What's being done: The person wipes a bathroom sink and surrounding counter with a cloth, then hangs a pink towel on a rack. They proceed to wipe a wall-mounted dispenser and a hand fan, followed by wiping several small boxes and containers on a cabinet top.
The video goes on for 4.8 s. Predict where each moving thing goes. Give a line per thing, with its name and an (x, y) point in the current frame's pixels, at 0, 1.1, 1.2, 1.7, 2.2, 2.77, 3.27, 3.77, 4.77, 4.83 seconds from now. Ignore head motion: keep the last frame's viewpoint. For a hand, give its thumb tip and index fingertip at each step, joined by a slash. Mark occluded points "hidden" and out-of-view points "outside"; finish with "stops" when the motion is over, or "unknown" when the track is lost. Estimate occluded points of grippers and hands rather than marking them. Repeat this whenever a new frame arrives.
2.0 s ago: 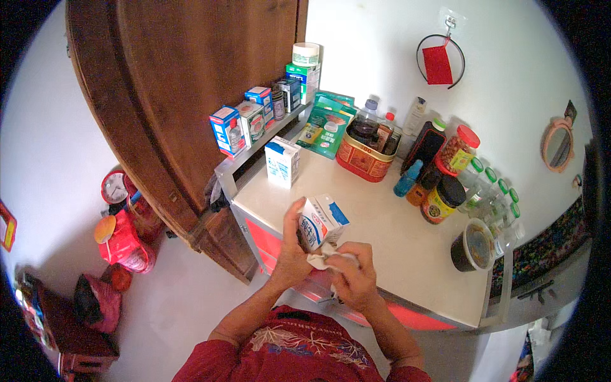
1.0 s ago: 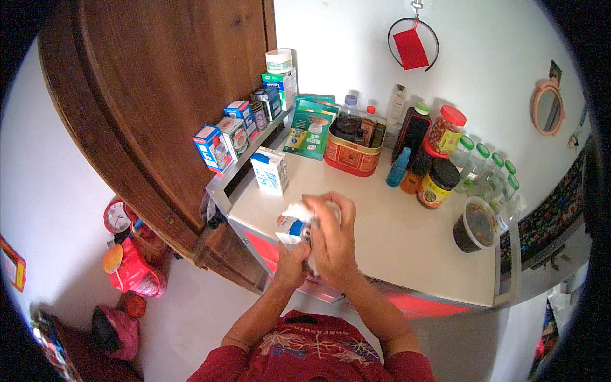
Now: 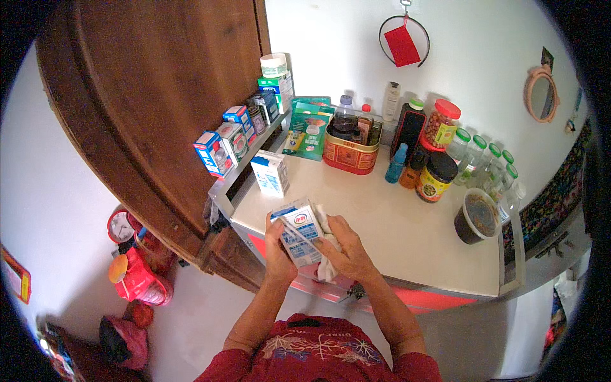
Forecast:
white and blue milk carton: (300, 234) (305, 240) (307, 240) (323, 254) (307, 225) (307, 213) (343, 201) (372, 175) (379, 179) (379, 179)
white and blue milk carton: (270, 174) (270, 174) (270, 174) (270, 174) (270, 174) (270, 174) (270, 174) (270, 174) (286, 184) (290, 187)
white wiping cloth: (327, 250) (310, 200) (316, 206) (328, 242) (325, 240) (322, 222) (348, 249) (370, 252) (374, 252) (374, 250)
left hand: (277, 221)/(290, 209) (310, 249)/(306, 225) (312, 251)/(304, 219) (337, 275)/(322, 224) (300, 232)/(302, 207) (279, 208)/(309, 196) (329, 200)/(324, 183) (382, 182)/(359, 164) (306, 192)/(281, 177) (311, 201)/(286, 183)
right hand: (319, 240)/(321, 218) (321, 224)/(307, 205) (327, 237)/(314, 216) (343, 240)/(329, 228) (336, 220)/(335, 208) (322, 242)/(326, 216) (361, 223)/(354, 214) (378, 246)/(383, 227) stops

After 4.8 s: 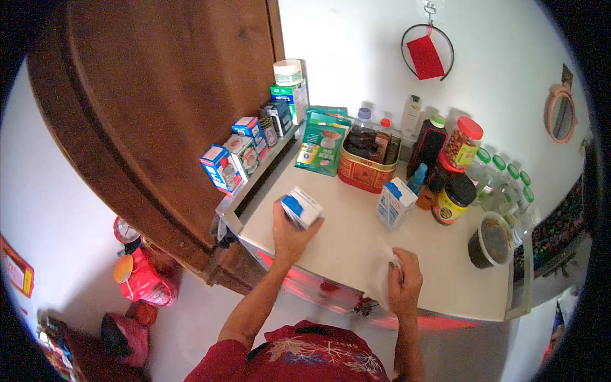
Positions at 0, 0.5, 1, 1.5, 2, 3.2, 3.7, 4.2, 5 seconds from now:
white and blue milk carton: (301, 208) (323, 237) (335, 230) (316, 232) (313, 228) (306, 231) (309, 238) (291, 240) (288, 244)
white wiping cloth: (385, 275) (323, 235) (353, 272) (333, 242) (328, 230) (323, 272) (317, 264) (304, 213) (313, 282)
left hand: (322, 222)/(297, 201) (345, 255)/(325, 224) (349, 245)/(323, 214) (315, 242)/(306, 219) (311, 238)/(315, 219) (288, 220)/(298, 213) (304, 250)/(311, 224) (307, 255)/(297, 224) (275, 244)/(285, 221)
right hand: (392, 269)/(394, 251) (324, 218)/(318, 208) (367, 263)/(364, 247) (342, 229)/(339, 211) (344, 230)/(346, 206) (315, 262)/(332, 230) (313, 275)/(325, 256) (320, 233)/(319, 211) (317, 270)/(313, 258)

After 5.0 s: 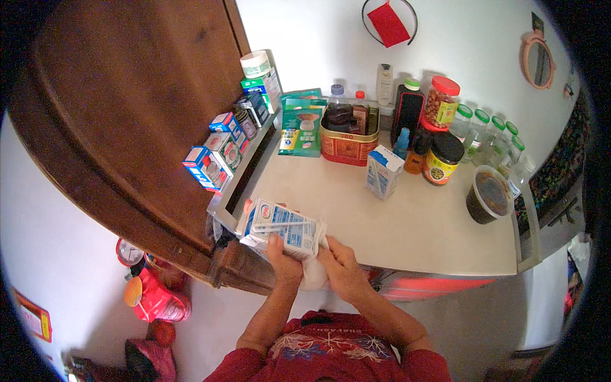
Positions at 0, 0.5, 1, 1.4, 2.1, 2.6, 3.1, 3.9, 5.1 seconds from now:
white and blue milk carton: (384, 172) (384, 172) (384, 172) (384, 172) (384, 172) (384, 172) (384, 172) (386, 168) (349, 200)
white and blue milk carton: (283, 229) (250, 240) (262, 261) (255, 271) (255, 216) (276, 150) (279, 136) stops
white wiping cloth: (316, 265) (322, 215) (267, 191) (263, 196) (315, 219) (327, 224) (328, 229) (394, 242) (376, 251)
left hand: (270, 233)/(277, 209) (254, 246)/(238, 237) (276, 277)/(258, 261) (269, 285)/(253, 268) (272, 222)/(246, 203) (293, 156)/(265, 143) (302, 141)/(264, 133) (398, 187)/(378, 161) (345, 195)/(336, 174)
right hand: (318, 252)/(312, 241) (321, 217)/(328, 192) (263, 174)/(262, 168) (259, 181)/(255, 172) (328, 230)/(317, 213) (342, 230)/(331, 215) (341, 231)/(332, 216) (398, 258)/(398, 242) (377, 242)/(380, 222)

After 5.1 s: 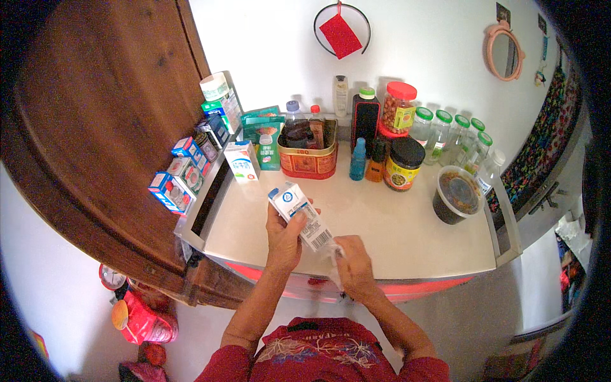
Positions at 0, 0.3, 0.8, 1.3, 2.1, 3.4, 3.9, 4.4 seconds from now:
white and blue milk carton: (300, 216) (292, 207) (294, 229) (274, 217) (253, 218) (241, 190) (238, 178) (233, 174)
white wiping cloth: (335, 263) (309, 199) (327, 228) (284, 225) (306, 252) (299, 232) stops
left hand: (298, 211)/(290, 191) (282, 209)/(300, 197) (292, 226)/(291, 204) (250, 217)/(284, 205) (232, 219)/(257, 202) (255, 199)/(243, 182) (247, 191)/(228, 181) (246, 189)/(223, 186)
right hand: (335, 254)/(336, 234) (309, 236)/(308, 209) (325, 244)/(329, 225) (294, 264)/(283, 247) (309, 271)/(310, 243) (314, 250)/(302, 236) stops

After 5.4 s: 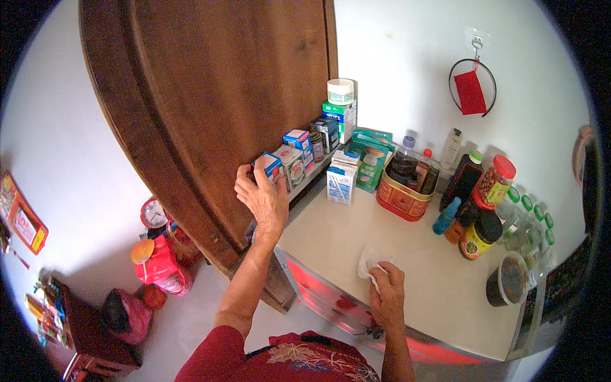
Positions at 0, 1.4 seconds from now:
white wiping cloth: (370, 265) (346, 235)
blue, white and red box: (270, 169) (369, 240)
left hand: (281, 181)/(260, 159) (356, 260)/(352, 242)
right hand: (375, 289)/(374, 271) (343, 269)/(346, 248)

